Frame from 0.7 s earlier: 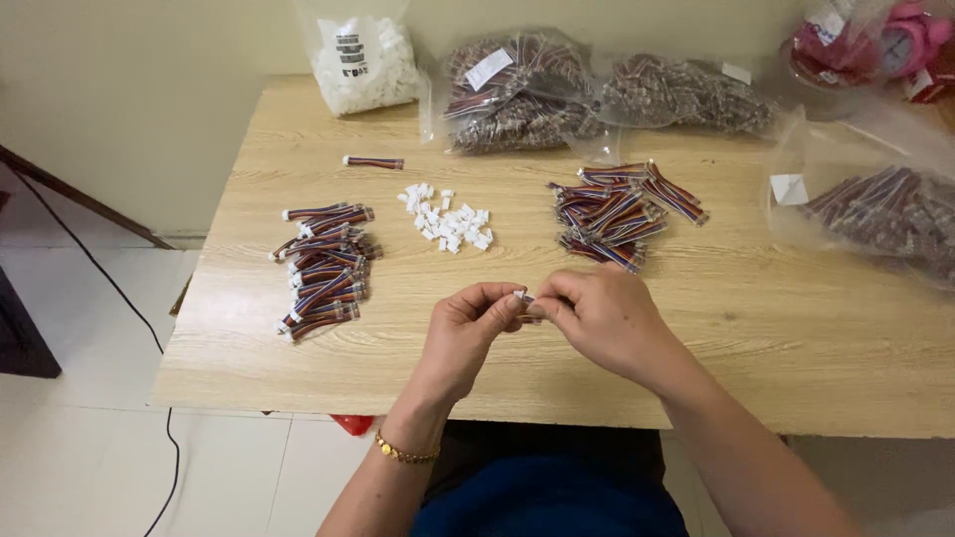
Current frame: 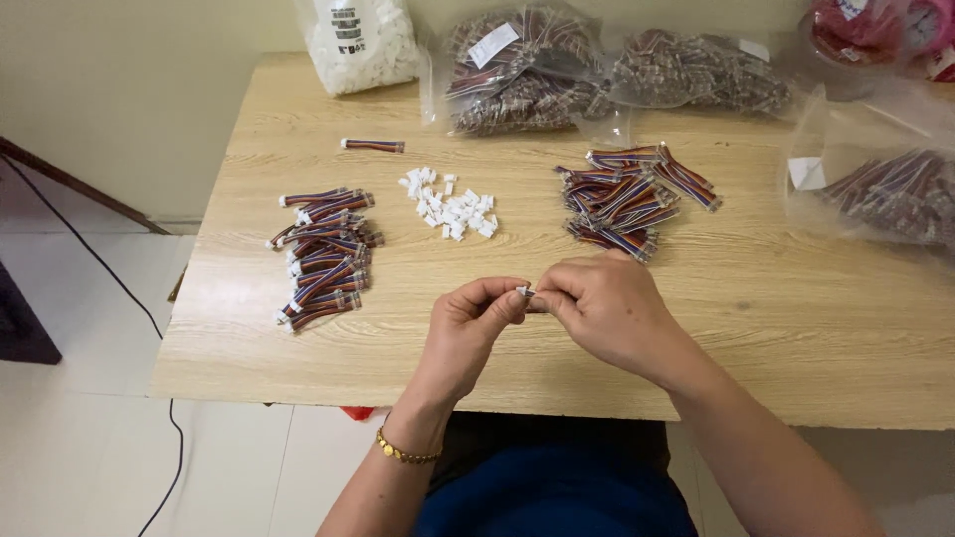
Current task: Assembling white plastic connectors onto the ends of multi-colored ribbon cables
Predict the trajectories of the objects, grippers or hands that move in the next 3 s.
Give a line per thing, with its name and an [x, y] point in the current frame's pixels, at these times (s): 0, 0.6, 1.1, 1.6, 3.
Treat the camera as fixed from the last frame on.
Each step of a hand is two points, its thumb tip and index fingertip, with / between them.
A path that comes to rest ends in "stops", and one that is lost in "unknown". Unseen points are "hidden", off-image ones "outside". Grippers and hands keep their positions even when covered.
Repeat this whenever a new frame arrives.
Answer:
white plastic connector: [522, 291] [515, 294] [486, 276] [485, 274] [504, 285]
multi-colored ribbon cable: [534, 295] [524, 296] [513, 283] [517, 288] [539, 301]
left hand: [521, 295]/[525, 284] [513, 297]/[516, 287] [474, 266]/[485, 261] [494, 288]/[502, 290] [504, 303]/[514, 307]
right hand: [538, 292]/[547, 309] [524, 292]/[540, 306] [533, 290]/[536, 303] [526, 299]/[528, 306] [519, 310]/[521, 312]

